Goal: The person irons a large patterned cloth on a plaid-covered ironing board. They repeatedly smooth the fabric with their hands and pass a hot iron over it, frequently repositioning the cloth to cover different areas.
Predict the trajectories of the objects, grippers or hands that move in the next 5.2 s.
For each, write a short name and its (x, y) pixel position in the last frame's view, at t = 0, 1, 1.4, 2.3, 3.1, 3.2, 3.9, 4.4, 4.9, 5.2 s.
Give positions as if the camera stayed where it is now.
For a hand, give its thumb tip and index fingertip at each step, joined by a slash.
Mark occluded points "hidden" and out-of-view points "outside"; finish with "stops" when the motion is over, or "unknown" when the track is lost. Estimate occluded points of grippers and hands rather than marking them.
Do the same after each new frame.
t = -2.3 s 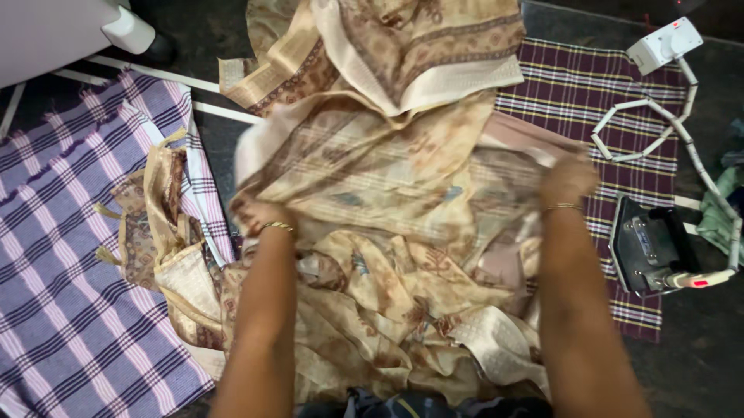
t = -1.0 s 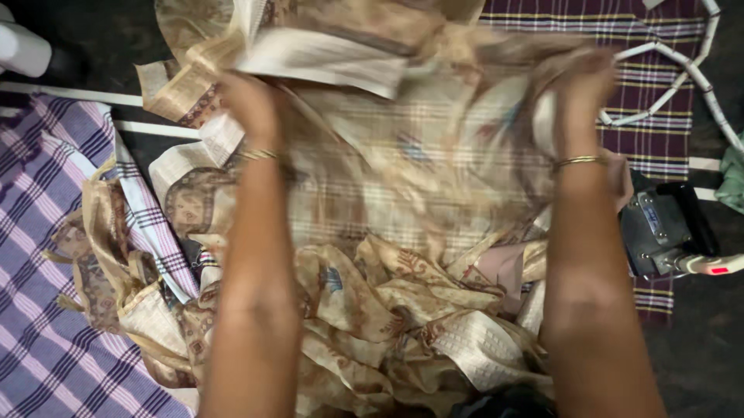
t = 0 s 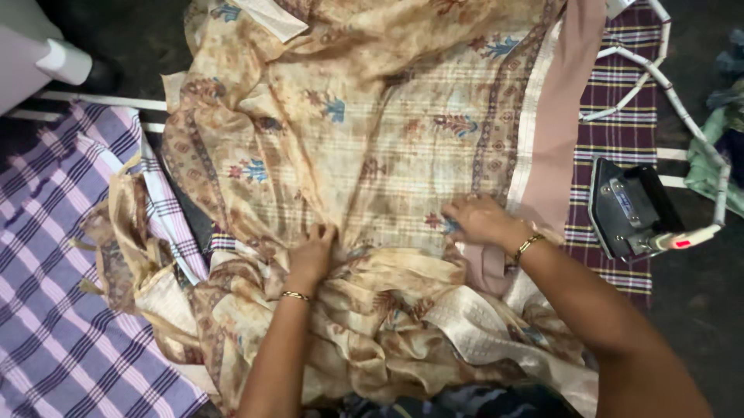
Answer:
beige patterned cloth: (360, 192) (362, 211) (368, 209) (371, 205) (370, 212) stops
black electric iron: (634, 209) (634, 209) (634, 209) (634, 209) (634, 209) (644, 213) (533, 213) (572, 168) (571, 197) (559, 204)
left hand: (339, 250)/(333, 227) (329, 255)/(322, 261) (322, 256)/(319, 258) (415, 240)/(415, 228) (477, 286)/(500, 265) (481, 284)/(501, 263) (509, 316)/(530, 312) (506, 316)/(535, 312) (430, 246)/(422, 186) (402, 255)/(384, 190)
right hand: (453, 238)/(449, 210) (511, 246)/(505, 242) (545, 208)/(545, 199) (584, 197)/(592, 189) (647, 193)/(668, 190) (664, 194)/(682, 188) (530, 222)/(528, 199) (572, 157)/(584, 145) (559, 206)/(561, 182) (547, 211)/(556, 191)

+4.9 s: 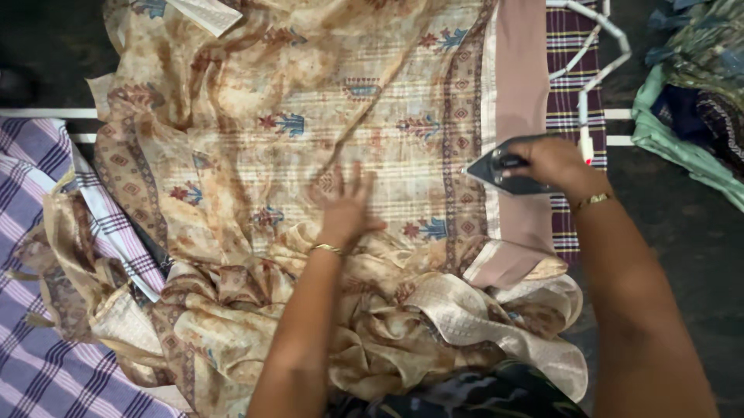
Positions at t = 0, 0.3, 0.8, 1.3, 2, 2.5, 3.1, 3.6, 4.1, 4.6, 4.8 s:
beige patterned cloth: (325, 203) (323, 202) (328, 201) (326, 202) (323, 207) (311, 213) (322, 205) (336, 213) (330, 217) (307, 214) (314, 211)
black electric iron: (516, 166) (506, 175) (492, 130) (505, 158) (440, 155) (373, 140) (423, 139) (520, 155) (486, 199) (369, 187) (345, 173)
left hand: (387, 228)/(373, 170) (361, 240)/(335, 177) (363, 248)/(336, 183) (365, 249)/(336, 182) (360, 249)/(333, 181) (348, 250)/(323, 187) (321, 236)/(326, 199) (334, 244)/(339, 215) (298, 201)/(305, 185) (241, 169)/(224, 147) (200, 170)/(186, 157)
right hand: (505, 176)/(505, 152) (493, 182)/(501, 162) (489, 120)/(499, 104) (508, 157)/(507, 136) (441, 155)/(437, 133) (377, 113)/(376, 110) (428, 113)/(432, 104) (528, 123)/(548, 121) (484, 193)/(482, 170) (376, 190)/(363, 172) (353, 169)/(339, 150)

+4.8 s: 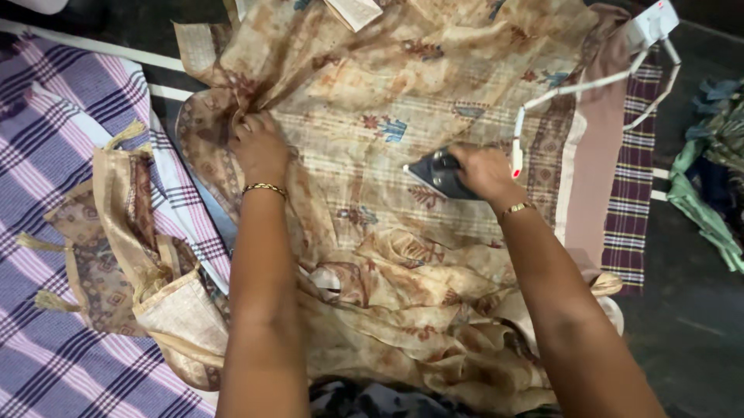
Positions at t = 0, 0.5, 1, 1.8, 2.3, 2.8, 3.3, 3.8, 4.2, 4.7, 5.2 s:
beige patterned cloth: (389, 203) (392, 200) (398, 203) (396, 193) (384, 196) (392, 216) (389, 224) (386, 215) (381, 213) (385, 208) (401, 200)
black electric iron: (448, 174) (450, 150) (484, 179) (377, 127) (399, 128) (470, 178) (409, 201) (346, 157) (370, 123) (452, 123) (467, 168)
left hand: (274, 129)/(258, 109) (319, 112)/(288, 100) (270, 110)/(264, 110) (270, 111)/(258, 112) (321, 154)/(323, 143) (318, 214)/(321, 205) (315, 221)/(315, 217) (313, 220)/(314, 214) (309, 227)/(313, 214) (327, 189)/(327, 183) (413, 161)/(407, 123)
right hand: (457, 172)/(450, 150) (454, 134)/(462, 117) (495, 176)/(492, 157) (393, 102)/(385, 89) (404, 106)/(414, 91) (470, 156)/(490, 141) (400, 194)/(411, 167) (334, 144)/(346, 119) (362, 102)/(377, 82) (449, 98)/(469, 77) (477, 159)/(480, 136)

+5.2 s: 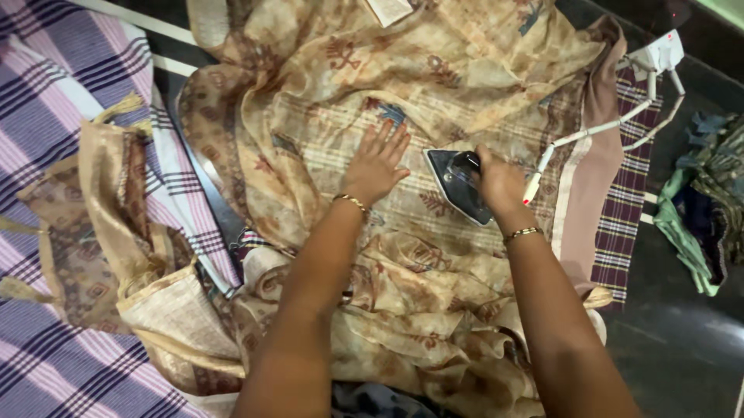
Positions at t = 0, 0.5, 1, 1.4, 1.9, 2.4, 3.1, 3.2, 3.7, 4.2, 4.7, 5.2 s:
beige patterned cloth: (395, 209) (394, 217) (395, 218) (386, 221) (389, 218) (379, 214) (366, 218) (366, 218) (394, 215) (394, 208) (414, 204) (418, 203)
black electric iron: (462, 182) (495, 197) (517, 203) (532, 170) (510, 215) (381, 191) (314, 132) (321, 143) (463, 198) (565, 217) (656, 253) (670, 251)
left hand: (411, 170)/(408, 131) (367, 157)/(359, 120) (408, 161)/(416, 139) (426, 144)/(430, 112) (392, 137)/(394, 105) (272, 120)/(283, 89) (234, 125)/(242, 82) (238, 131)/(245, 89) (392, 187)/(391, 162) (472, 245)/(480, 205) (482, 231)/(489, 201) (485, 226)/(482, 215)
right hand: (472, 174)/(478, 152) (504, 192)/(508, 170) (523, 195)/(531, 174) (541, 158)/(564, 131) (503, 206)/(514, 187) (387, 175)/(384, 155) (339, 94)/(333, 79) (346, 103)/(339, 88) (460, 167)/(466, 155) (554, 195)/(560, 187) (629, 228)/(636, 224) (641, 225)/(650, 225)

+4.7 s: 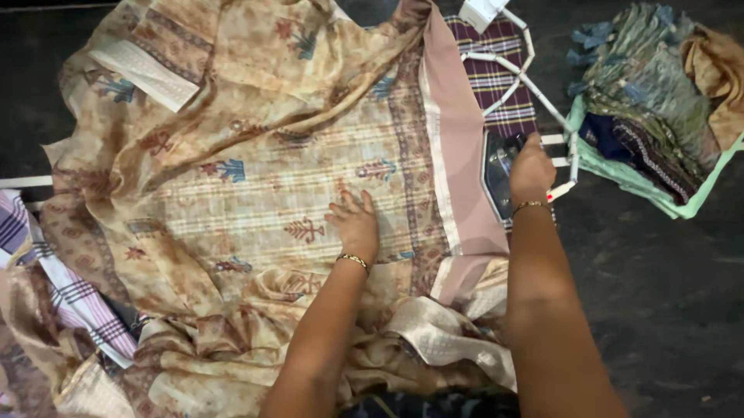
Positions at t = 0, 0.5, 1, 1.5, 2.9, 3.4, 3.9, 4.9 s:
beige patterned cloth: (279, 226) (283, 223) (288, 219) (282, 204) (260, 202) (266, 230) (308, 259) (281, 293)
black electric iron: (509, 174) (533, 164) (526, 189) stops
left hand: (364, 221)/(361, 191) (368, 215)/(365, 206) (384, 213)/(384, 205) (429, 206)/(424, 182) (406, 223)/(396, 170) (401, 210)/(396, 169) (269, 318)/(272, 278) (231, 324)/(238, 313)
right hand: (525, 151)/(531, 144) (545, 141)/(555, 136) (411, 162)/(428, 161) (445, 121)/(451, 114) (451, 50)/(475, 23) (402, 189)/(405, 168) (370, 241)/(369, 216) (365, 282)/(374, 279)

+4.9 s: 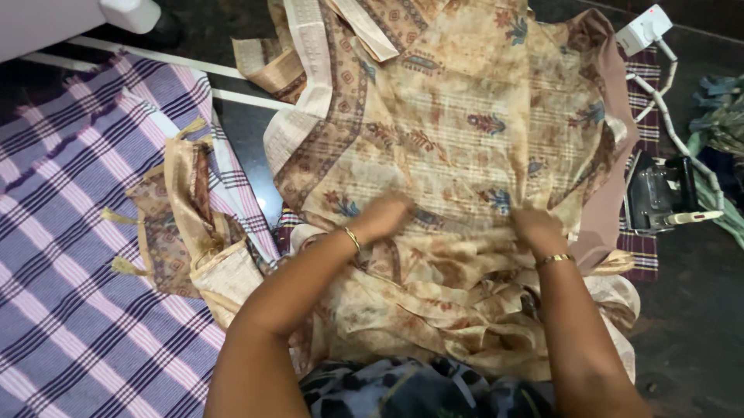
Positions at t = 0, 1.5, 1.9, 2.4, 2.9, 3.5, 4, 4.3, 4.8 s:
beige patterned cloth: (442, 209) (450, 186) (449, 181) (448, 188) (450, 179) (451, 171) (446, 172) (451, 177) (455, 175)
black electric iron: (663, 194) (663, 194) (663, 194) (663, 194) (663, 194) (682, 162) (659, 171) (669, 172) (605, 132)
left hand: (406, 217)/(410, 212) (326, 88)/(321, 79) (342, 83)/(333, 53) (441, 227)/(442, 223) (449, 234)/(446, 233) (527, 199)/(527, 179) (550, 227)/(550, 198) (545, 223)/(541, 198) (465, 204)/(442, 177)
right hand: (513, 222)/(516, 224) (534, 174)/(553, 162) (572, 189)/(571, 168) (513, 208)/(527, 175) (538, 234)/(546, 192) (657, 148)/(685, 131) (666, 159)/(685, 149) (680, 157)/(694, 156) (594, 121)/(603, 102)

